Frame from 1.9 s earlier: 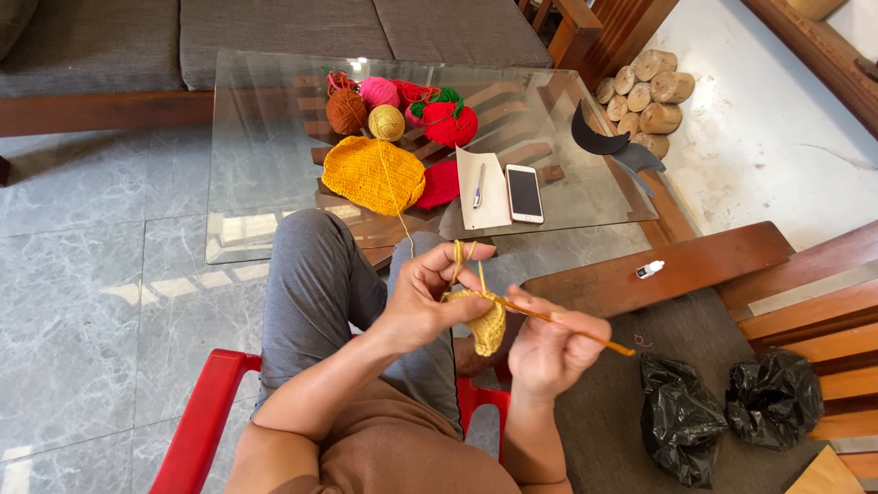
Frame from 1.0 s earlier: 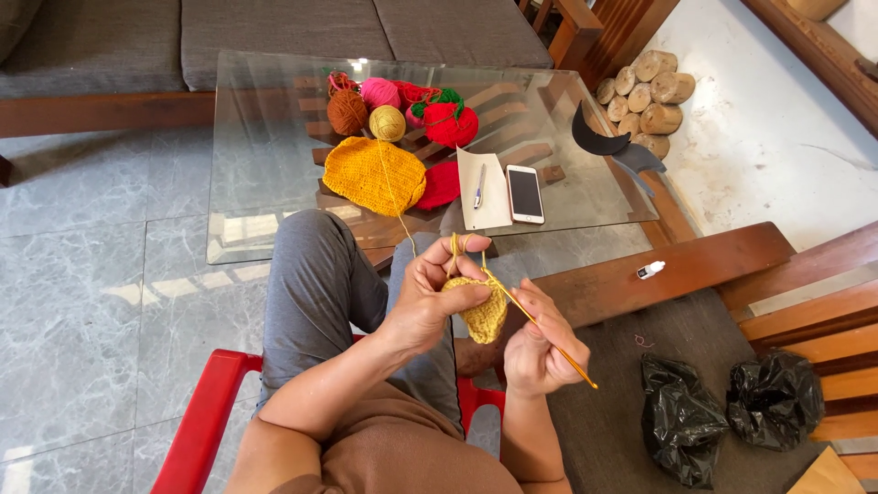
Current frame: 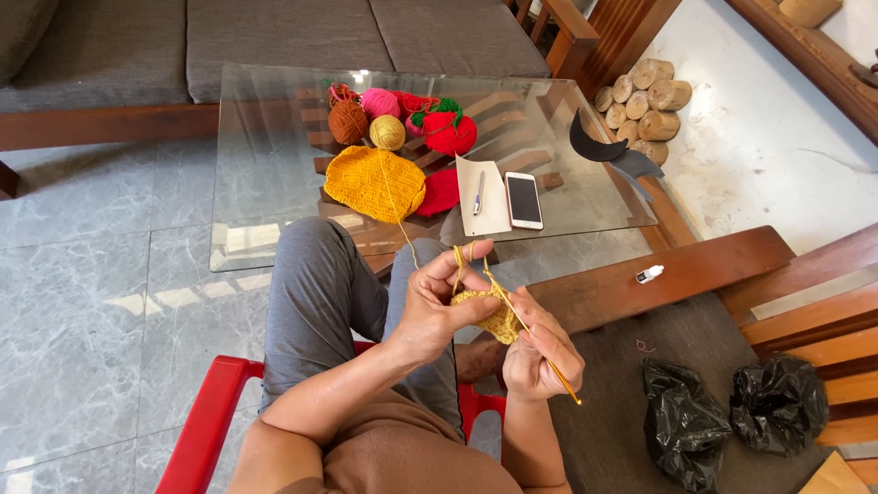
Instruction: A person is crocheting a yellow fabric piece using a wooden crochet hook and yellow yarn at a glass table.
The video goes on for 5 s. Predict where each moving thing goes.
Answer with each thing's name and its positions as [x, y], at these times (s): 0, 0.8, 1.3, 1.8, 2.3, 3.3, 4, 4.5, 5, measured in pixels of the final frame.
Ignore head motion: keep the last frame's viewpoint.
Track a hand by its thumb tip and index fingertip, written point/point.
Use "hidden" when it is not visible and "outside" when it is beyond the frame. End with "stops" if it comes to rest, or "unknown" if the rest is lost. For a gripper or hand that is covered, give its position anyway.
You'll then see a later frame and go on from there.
golden crochet hook: [532, 333] [532, 351] [561, 348] [552, 348] [539, 334] [557, 302] [517, 290] [555, 303] [540, 340]
small yellow crocheted piece: [494, 316] [470, 311] [489, 322] [464, 328] [499, 316] [504, 320] [489, 301] [486, 317] [471, 306]
left hand: [496, 300]/[490, 247] [472, 289]/[468, 267] [489, 306]/[488, 274] [476, 308]/[486, 273] [496, 304]/[491, 272] [511, 315]/[463, 213] [508, 313]/[451, 211] [492, 319]/[479, 219] [471, 301]/[471, 228]
right hand: [530, 338]/[539, 337] [529, 356]/[537, 356] [553, 347]/[565, 343] [551, 352]/[558, 345] [532, 328]/[540, 328] [560, 304]/[555, 301] [518, 309]/[523, 311] [571, 306]/[563, 302] [528, 329]/[519, 325]

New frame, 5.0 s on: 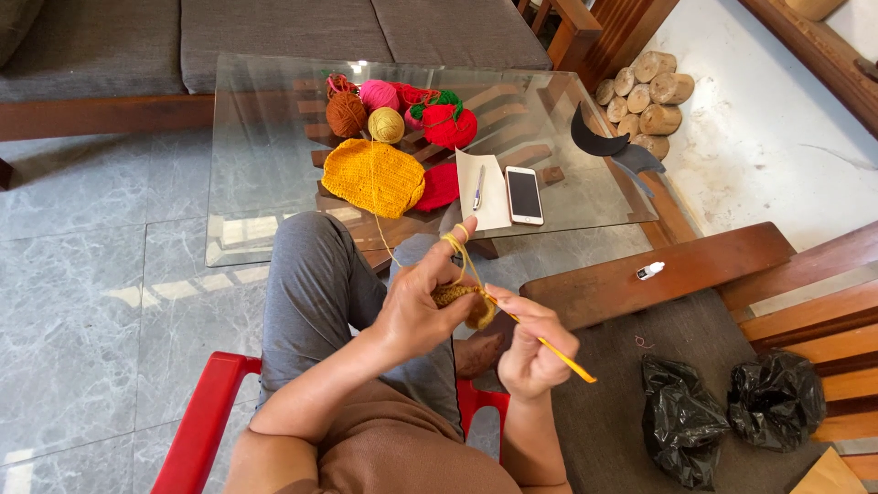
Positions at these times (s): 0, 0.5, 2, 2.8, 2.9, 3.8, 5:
golden crochet hook: [540, 339] [503, 308] [559, 307] [519, 327] [513, 308] [558, 332] [560, 342]
small yellow crocheted piece: [471, 303] [476, 301] [514, 337] [483, 318] [486, 315] [489, 320] [480, 322]
left hand: [471, 298]/[470, 224] [493, 318]/[468, 218] [480, 295]/[451, 295] [509, 317]/[488, 245] [505, 322]/[484, 234] [496, 310]/[492, 254] [484, 302]/[490, 258]
right hand: [529, 327]/[520, 323] [497, 322]/[500, 321] [567, 308]/[559, 307] [514, 323]/[521, 326] [513, 328]/[522, 327] [559, 333]/[556, 326] [558, 344]/[566, 339]

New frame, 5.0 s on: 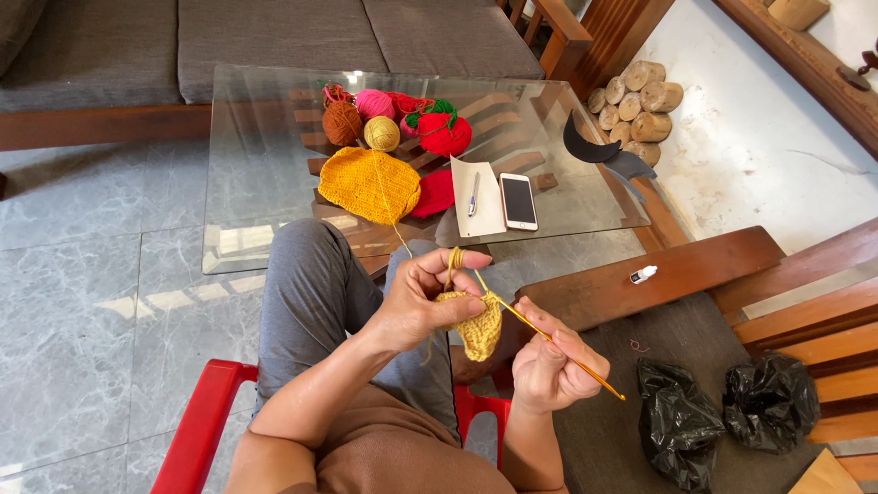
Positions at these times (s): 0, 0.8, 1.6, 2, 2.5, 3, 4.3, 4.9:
golden crochet hook: [556, 343] [538, 363] [532, 354] [539, 359] [554, 358] [561, 349] [548, 308] [530, 345]
small yellow crocheted piece: [477, 325] [467, 330] [495, 329] [483, 325] [481, 329] [451, 334] [521, 346] [497, 323]
left hand: [481, 305]/[486, 262] [472, 304]/[481, 258] [491, 309]/[491, 265] [479, 302]/[485, 267] [492, 314]/[499, 266] [473, 321]/[491, 287] [437, 264]/[468, 274] [505, 329]/[472, 236]
right hand: [554, 346]/[562, 340] [535, 356]/[539, 358] [535, 359]/[544, 358] [542, 370]/[555, 369] [552, 357]/[563, 352] [557, 344]/[569, 346] [559, 305]/[551, 304] [524, 339]/[533, 345]

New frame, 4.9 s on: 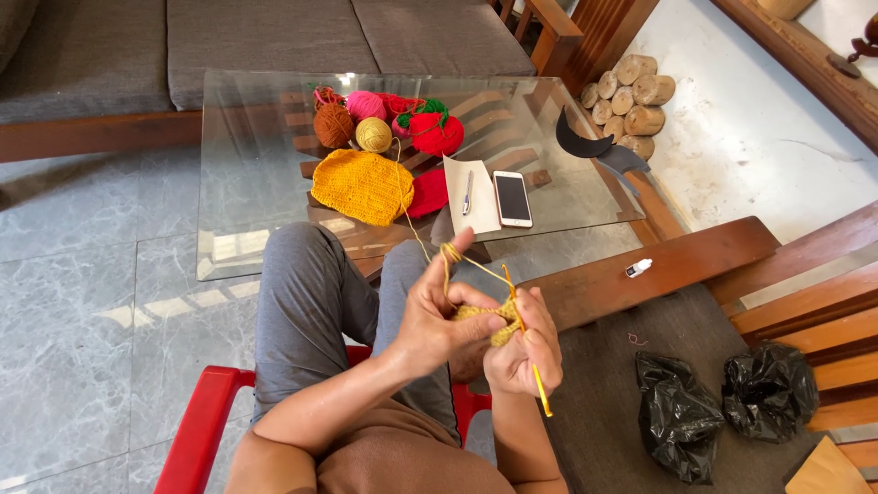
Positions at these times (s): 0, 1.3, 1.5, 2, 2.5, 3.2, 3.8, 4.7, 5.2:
golden crochet hook: [527, 340] [550, 324] [534, 354] [532, 348] [501, 314] [559, 329] [498, 313] [551, 321] [550, 299]
small yellow crocheted piece: [494, 320] [466, 315] [467, 305] [472, 300] [475, 298] [475, 325] [467, 306] [470, 316] [513, 335]
left hand: [502, 325]/[466, 233] [472, 309]/[470, 242] [478, 298]/[469, 242] [487, 292]/[474, 245] [490, 307]/[466, 228] [472, 308]/[477, 243] [493, 309]/[463, 228] [473, 299]/[475, 248] [469, 294]/[461, 295]
right hand: [521, 334]/[530, 340] [549, 321]/[546, 315] [527, 343]/[534, 340] [525, 340]/[534, 340] [494, 322]/[506, 325] [554, 326]/[561, 323] [488, 314]/[495, 320] [554, 321]/[559, 317] [564, 298]/[560, 296]

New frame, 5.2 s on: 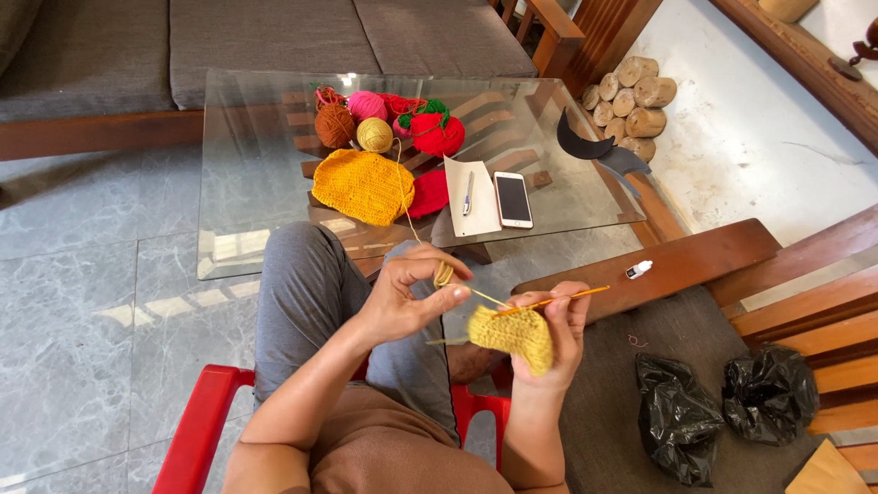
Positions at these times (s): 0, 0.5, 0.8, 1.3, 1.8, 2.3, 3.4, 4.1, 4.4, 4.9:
golden crochet hook: [550, 301] [546, 310] [559, 315] [554, 315] [548, 309] [502, 300] [525, 338] [519, 331] [528, 332] [537, 340]
small yellow crocheted piece: [513, 336] [502, 340] [518, 351] [512, 347] [498, 335] [479, 311] [478, 327] [471, 321] [469, 319] [454, 323]
left hand: [469, 295]/[461, 296] [476, 331]/[462, 206] [463, 268]/[455, 289] [479, 304]/[489, 244] [466, 345]/[477, 213] [499, 317]/[457, 213] [476, 298]/[469, 235] [472, 295]/[450, 221] [466, 290]/[448, 217] [462, 292]/[466, 230]
right hand: [564, 299]/[560, 297] [558, 310]/[555, 307] [571, 313]/[567, 311] [567, 314]/[563, 310] [560, 309]/[558, 306] [499, 314]/[509, 316] [523, 338]/[532, 337] [510, 328]/[515, 324] [526, 335]/[530, 328] [533, 345]/[546, 338]

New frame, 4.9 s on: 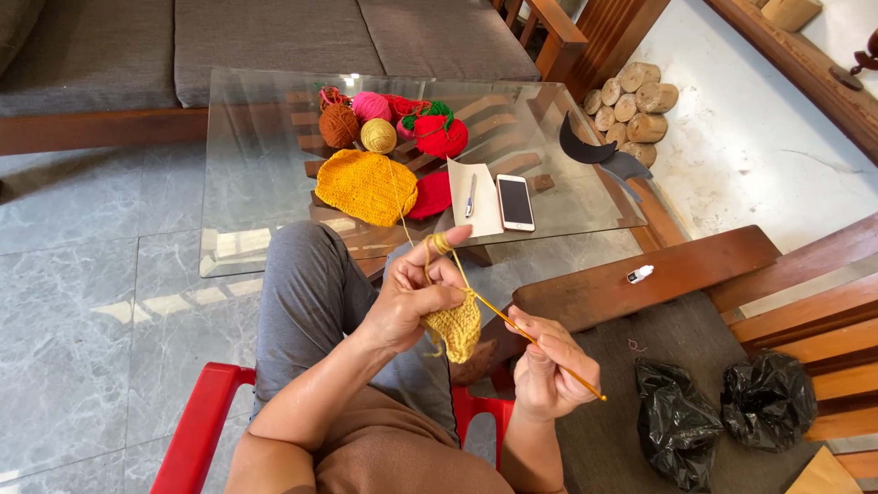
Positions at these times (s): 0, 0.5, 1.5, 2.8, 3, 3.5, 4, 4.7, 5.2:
golden crochet hook: [538, 343] [542, 339] [540, 301] [555, 336] [558, 330] [518, 337] [544, 339] [549, 309] [541, 317]
small yellow crocheted piece: [456, 325] [438, 333] [493, 316] [480, 322] [482, 322] [483, 305] [477, 307] [509, 329] [508, 348]
left hand: [463, 294]/[469, 233] [457, 314]/[486, 256] [489, 322]/[490, 257] [477, 313]/[488, 290] [481, 305]/[493, 291] [499, 306]/[487, 241] [478, 296]/[482, 265] [487, 312]/[493, 262] [467, 285]/[469, 299]
right hand: [534, 348]/[547, 341] [541, 342]/[552, 335] [557, 303]/[550, 302] [554, 335]/[552, 330] [554, 329]/[552, 322] [510, 329]/[525, 332] [540, 339]/[544, 332] [558, 308]/[550, 309] [546, 313]/[542, 316]

